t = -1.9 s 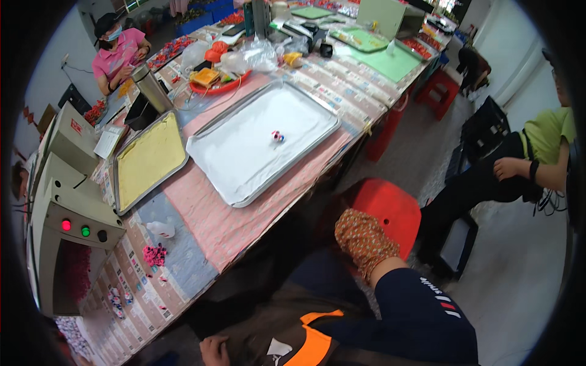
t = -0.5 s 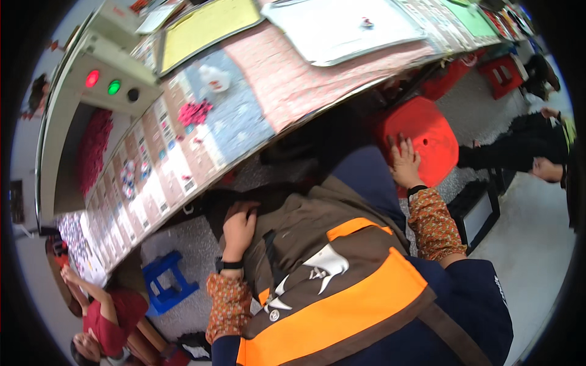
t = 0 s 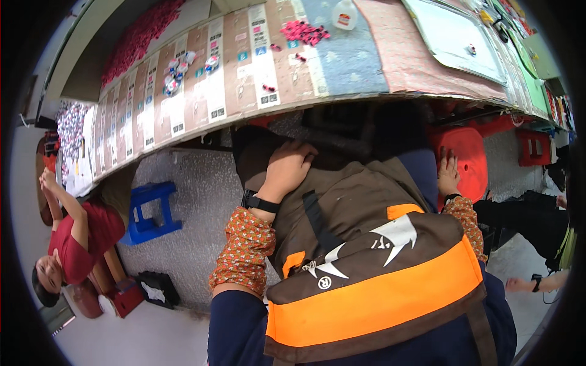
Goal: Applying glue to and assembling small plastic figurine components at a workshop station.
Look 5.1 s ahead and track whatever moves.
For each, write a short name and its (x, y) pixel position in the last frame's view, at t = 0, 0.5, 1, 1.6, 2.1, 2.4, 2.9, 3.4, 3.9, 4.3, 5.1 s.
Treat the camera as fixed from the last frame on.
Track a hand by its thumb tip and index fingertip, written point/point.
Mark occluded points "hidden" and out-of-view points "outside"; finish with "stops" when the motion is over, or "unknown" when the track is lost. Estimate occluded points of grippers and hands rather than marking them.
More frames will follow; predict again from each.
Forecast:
red plastic stool: (461, 165) (465, 166) (469, 156) (478, 240) (463, 269) (447, 263) (453, 254) (444, 216) (444, 216) hidden hidden
left hand: (311, 157)/(312, 152) (323, 149)/(324, 144) (334, 142)/(336, 138) (341, 138)/(344, 134) (345, 137)/(347, 135) (344, 132)/(345, 129) (343, 146)/(345, 143) unknown
right hand: (434, 173)/(444, 148) (439, 175)/(446, 149) (439, 166)/(449, 142) (447, 197)/(445, 192) (449, 244)/(453, 240) (427, 268)/(429, 265) (456, 219)/(458, 218) (446, 101)/(438, 84) (382, 2)/outside (368, 11)/outside (354, 15)/(351, 7)

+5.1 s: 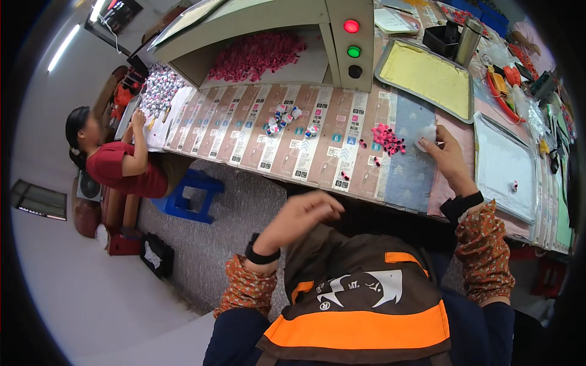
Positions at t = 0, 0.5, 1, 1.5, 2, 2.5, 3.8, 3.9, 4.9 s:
white plastic glue bottle: (427, 138) (444, 181) (437, 182) (434, 196) (433, 203) (431, 205) (431, 206) (431, 206) (424, 205)
small white cat figurine: (311, 132) (316, 131) (349, 161) (387, 195) (389, 202) (390, 204) (388, 204) (388, 204) (380, 205)
left hand: (330, 207)/(338, 207) (317, 127)/(318, 115) (358, 144)/(359, 131) (393, 181)/(393, 165) (396, 190)/(396, 173) (396, 192)/(397, 173) (395, 189)/(398, 175) (395, 189)/(398, 174) (385, 190)/(388, 176)
right hand: (424, 144)/(426, 134) (440, 178)/(439, 164) (432, 177)/(432, 160) (424, 194)/(429, 171) (425, 198)/(430, 180) (423, 199)/(427, 179) (423, 200)/(427, 181) (424, 200)/(426, 180) (415, 198)/(419, 181)

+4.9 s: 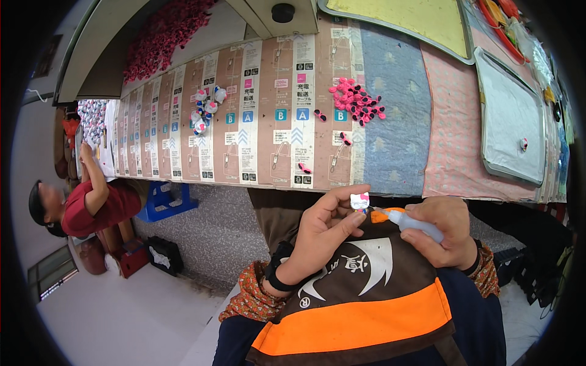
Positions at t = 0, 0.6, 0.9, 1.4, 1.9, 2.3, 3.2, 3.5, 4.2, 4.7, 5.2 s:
white plastic glue bottle: (418, 228) (424, 217) (412, 221) (450, 178) (436, 95) stops
small white cat figurine: (360, 201) (353, 201) (350, 201) (352, 196) (356, 186) (346, 177) (349, 188) (359, 189) (378, 198) (384, 200) (384, 205)
tiny pink sunglasses piece: hidden hidden hidden hidden hidden hidden (401, 158) (398, 171) (386, 207) (386, 208) (385, 214)
tiny pink sunglasses piece: hidden hidden hidden hidden hidden (377, 110) (389, 104) stops
left hand: (361, 216)/(363, 187) (356, 215)/(358, 187) (353, 216)/(352, 186) (354, 211)/(357, 182) (360, 200)/(360, 170) (347, 189)/(350, 161) (350, 201)/(354, 172) (358, 201)/(361, 173) (375, 212)/(371, 184) (378, 216)/(376, 188) (379, 218)/(378, 193)
right hand: (404, 233)/(411, 214) (413, 229)/(420, 200) (398, 231)/(403, 205) (443, 182)/(446, 146) (430, 100)/(434, 78) (391, 124)/(386, 112) (409, 153)/(404, 148) (407, 169)/(399, 164) (399, 209)/(399, 202) (399, 210)/(402, 203) (396, 214)/(402, 208)

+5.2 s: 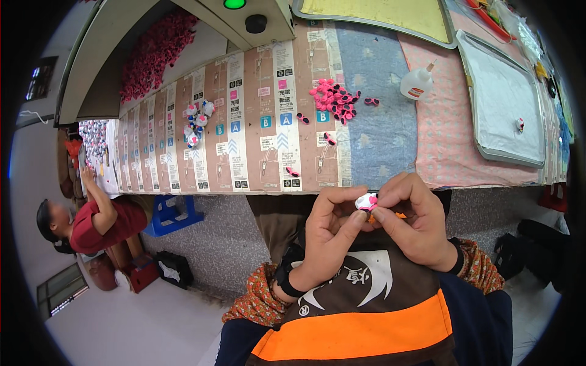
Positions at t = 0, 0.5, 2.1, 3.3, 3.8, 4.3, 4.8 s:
left hand: (363, 216)/(360, 191) (359, 213)/(360, 193) (360, 215)/(361, 197) (362, 218)/(362, 200) (364, 221)/(359, 206) (363, 221)/(361, 204) (365, 221)/(363, 195)

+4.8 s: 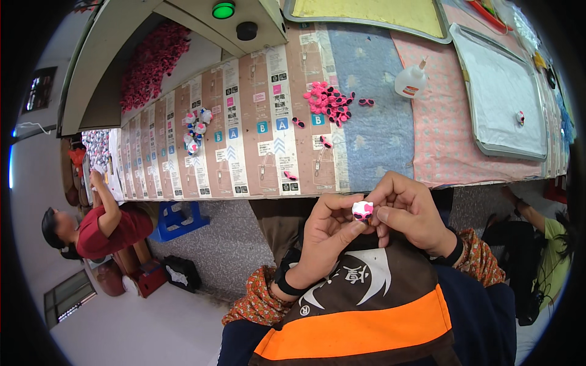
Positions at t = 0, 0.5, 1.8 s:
tiny pink sunglasses piece: (362, 217) (349, 202) hidden
left hand: (360, 225)/(358, 199) (344, 211)/(360, 195) (360, 221)/(355, 202)
right hand: (378, 212)/(373, 206) (372, 211)/(373, 202) (369, 221)/(368, 204)

